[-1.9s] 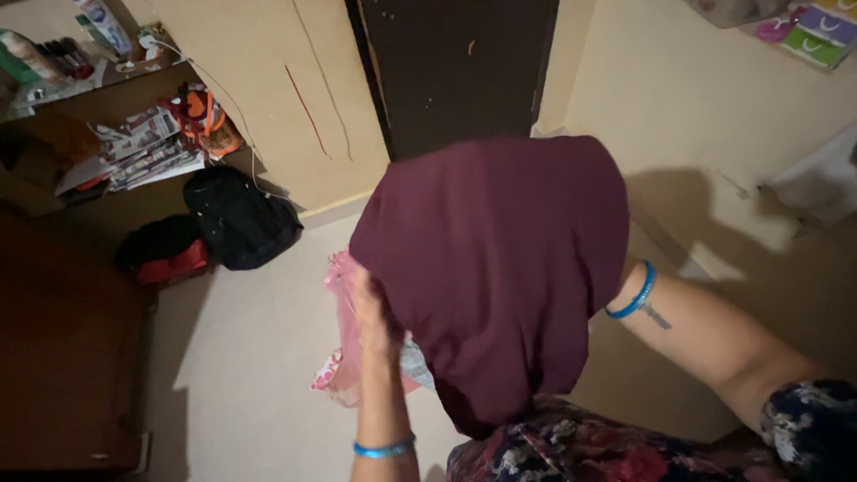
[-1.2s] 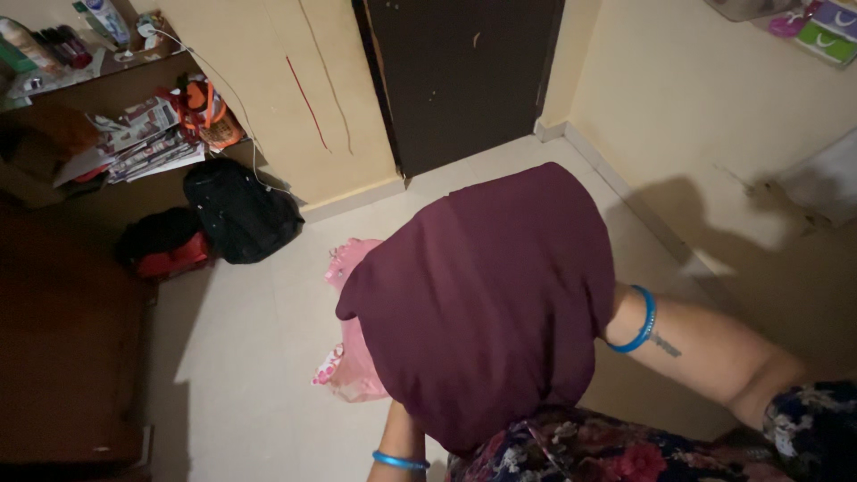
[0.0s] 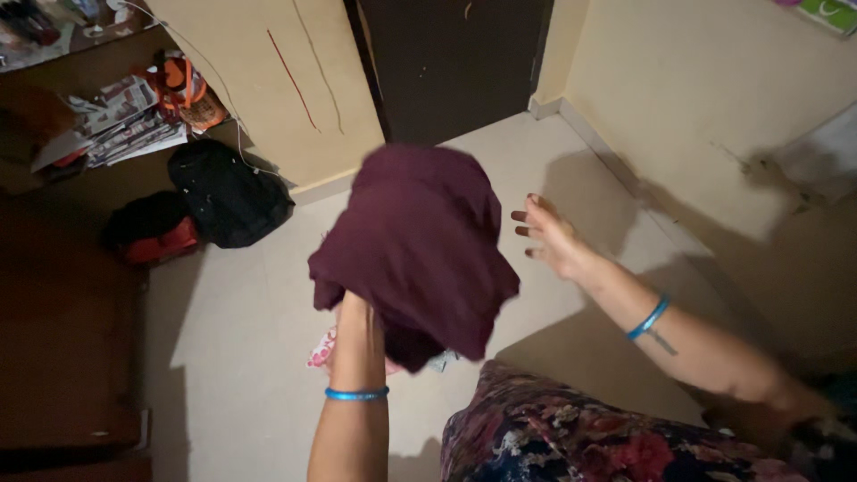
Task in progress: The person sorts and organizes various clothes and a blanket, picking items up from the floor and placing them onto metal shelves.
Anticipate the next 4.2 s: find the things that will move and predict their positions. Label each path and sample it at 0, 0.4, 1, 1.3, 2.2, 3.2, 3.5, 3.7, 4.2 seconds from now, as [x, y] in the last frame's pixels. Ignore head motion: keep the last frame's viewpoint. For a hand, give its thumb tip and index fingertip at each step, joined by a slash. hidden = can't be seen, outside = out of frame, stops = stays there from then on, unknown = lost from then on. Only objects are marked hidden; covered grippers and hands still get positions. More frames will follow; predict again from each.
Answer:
maroon garment: [415, 248] [485, 230] [521, 237] [539, 251] [510, 300] [659, 314] outside outside outside
left hand: [395, 226]/[404, 209] [490, 273]/[484, 249] [496, 371]/[507, 359] [508, 234]/[464, 177] [435, 324]/[467, 308] [575, 326]/[615, 312] outside outside outside
right hand: [529, 202]/[524, 199] [523, 229]/[476, 234] [567, 252]/[515, 256] [569, 259]/[519, 264] [594, 283]/[540, 285] outside/[792, 348] outside outside unknown

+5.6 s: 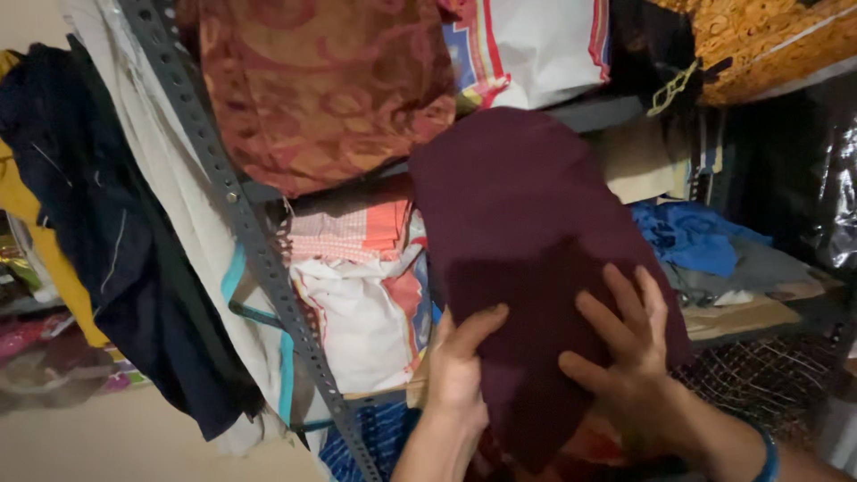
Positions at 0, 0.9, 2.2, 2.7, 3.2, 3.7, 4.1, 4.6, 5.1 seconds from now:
maroon garment: [542, 268] [472, 335] [537, 247] [523, 238] [500, 240] [386, 220] [359, 221] [379, 232] [374, 243]
orange and white checked cloth: [351, 225] [351, 225] [358, 218] [350, 227] [345, 222] [298, 240] [295, 248] [300, 239] [315, 226]
left hand: [498, 314]/[497, 278] [456, 356]/[453, 331] [362, 257]/[359, 216] [386, 269]/[368, 212] [333, 243]/[324, 218] [314, 270]/[302, 263] [320, 275]/[294, 269] [334, 263]/[310, 255] [338, 243]/[315, 212]
right hand: [560, 378]/[558, 355] [510, 354]/[505, 332] [530, 303]/[535, 281] [514, 266]/[517, 250] [491, 264]/[492, 250] [412, 212]/[405, 198] [351, 215]/[336, 211] [367, 218]/[355, 198] [335, 221]/[334, 204]

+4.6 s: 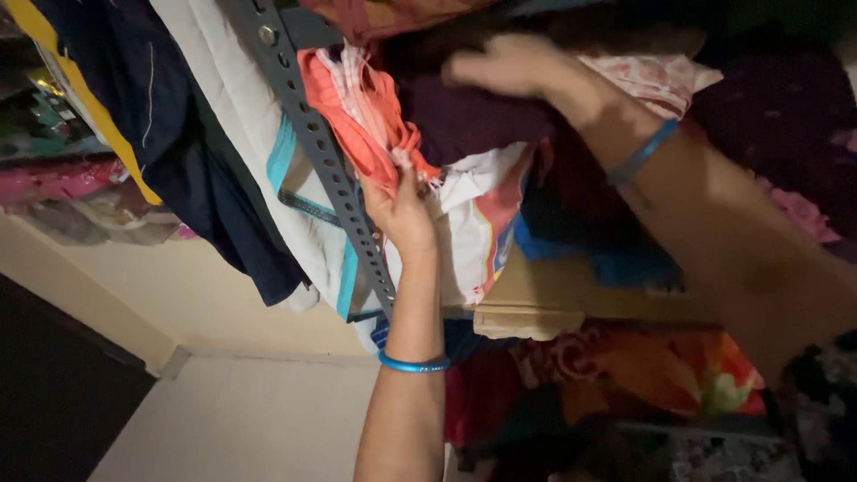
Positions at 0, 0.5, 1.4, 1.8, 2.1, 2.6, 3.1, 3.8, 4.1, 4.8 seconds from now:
maroon garment: [469, 118] [459, 132] [459, 137] [459, 137] [459, 137] [459, 137] [459, 137] [459, 137] [459, 137] hidden
orange and white checked cloth: [364, 118] [388, 99] [467, 64] [485, 64] [431, 59] [433, 83] [433, 95] [421, 85] [413, 83] hidden
left hand: [407, 156]/[376, 141] [417, 131]/[389, 79] [419, 66]/[415, 64] [438, 88]/[424, 76] [394, 55]/[387, 50] [445, 48]/[410, 10] [446, 82]/[416, 67] [438, 111]/[407, 61] [422, 151]/[406, 92] outside
right hand: [453, 94]/[438, 61] [409, 93]/[409, 68] [452, 99]/[456, 82] [532, 81]/[540, 90] [504, 102]/[509, 101] [450, 78]/[452, 70] [460, 102]/[470, 84] [456, 127]/[453, 48] [440, 163]/[433, 83] outside/[239, 465]

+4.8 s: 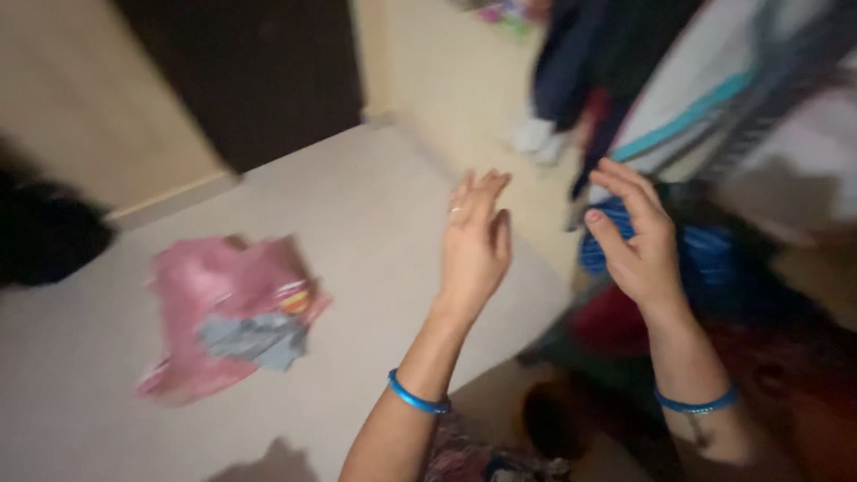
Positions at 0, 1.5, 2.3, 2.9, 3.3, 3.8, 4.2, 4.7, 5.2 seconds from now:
silver sequined top: [254, 337] [254, 337] [254, 337] [258, 339] [252, 329] [167, 298] [185, 299] [176, 296] [175, 317]
small pink tulle garment with tags: [279, 274] [279, 274] [279, 274] [264, 281] [273, 276] [262, 281] stops
left hand: [500, 215]/[503, 178] [111, 330]/[113, 323] [230, 351]/[226, 353] [238, 349]/[238, 355] [237, 337]/[237, 338] [195, 307]/[198, 299] [202, 326]/[203, 315] [161, 306]/[130, 294] [100, 338]/[82, 342]
right hand: [590, 212]/[597, 176] [123, 331]/[112, 329] [243, 330]/[231, 321] [259, 315]/[246, 314] [259, 316]/[258, 306] [209, 264]/[209, 266] [203, 275]/[197, 268] [178, 264]/[172, 263] [229, 228]/[225, 226]

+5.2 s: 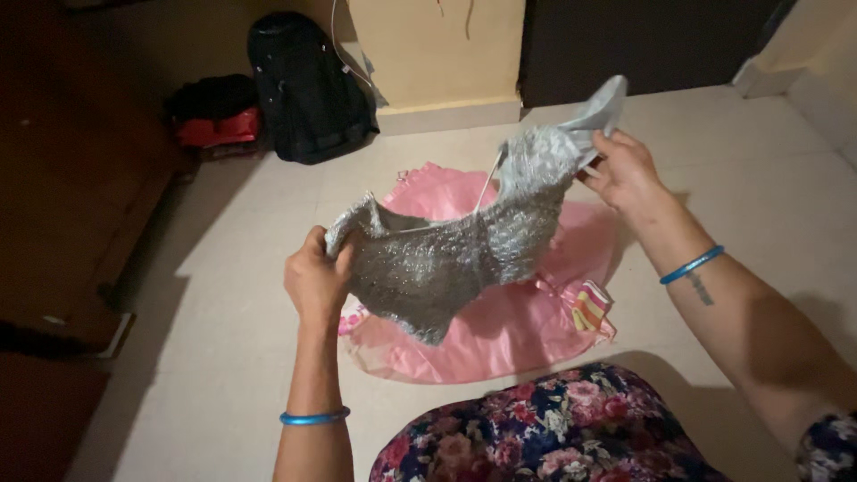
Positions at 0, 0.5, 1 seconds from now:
silver sequined top: [455, 254] [438, 206] [467, 263]
left hand: [355, 238]/[330, 233] [332, 269]/[329, 252] [445, 360]/[438, 351]
right hand: [594, 135]/[586, 130] [564, 139]/[543, 132] [569, 262]/[559, 267]

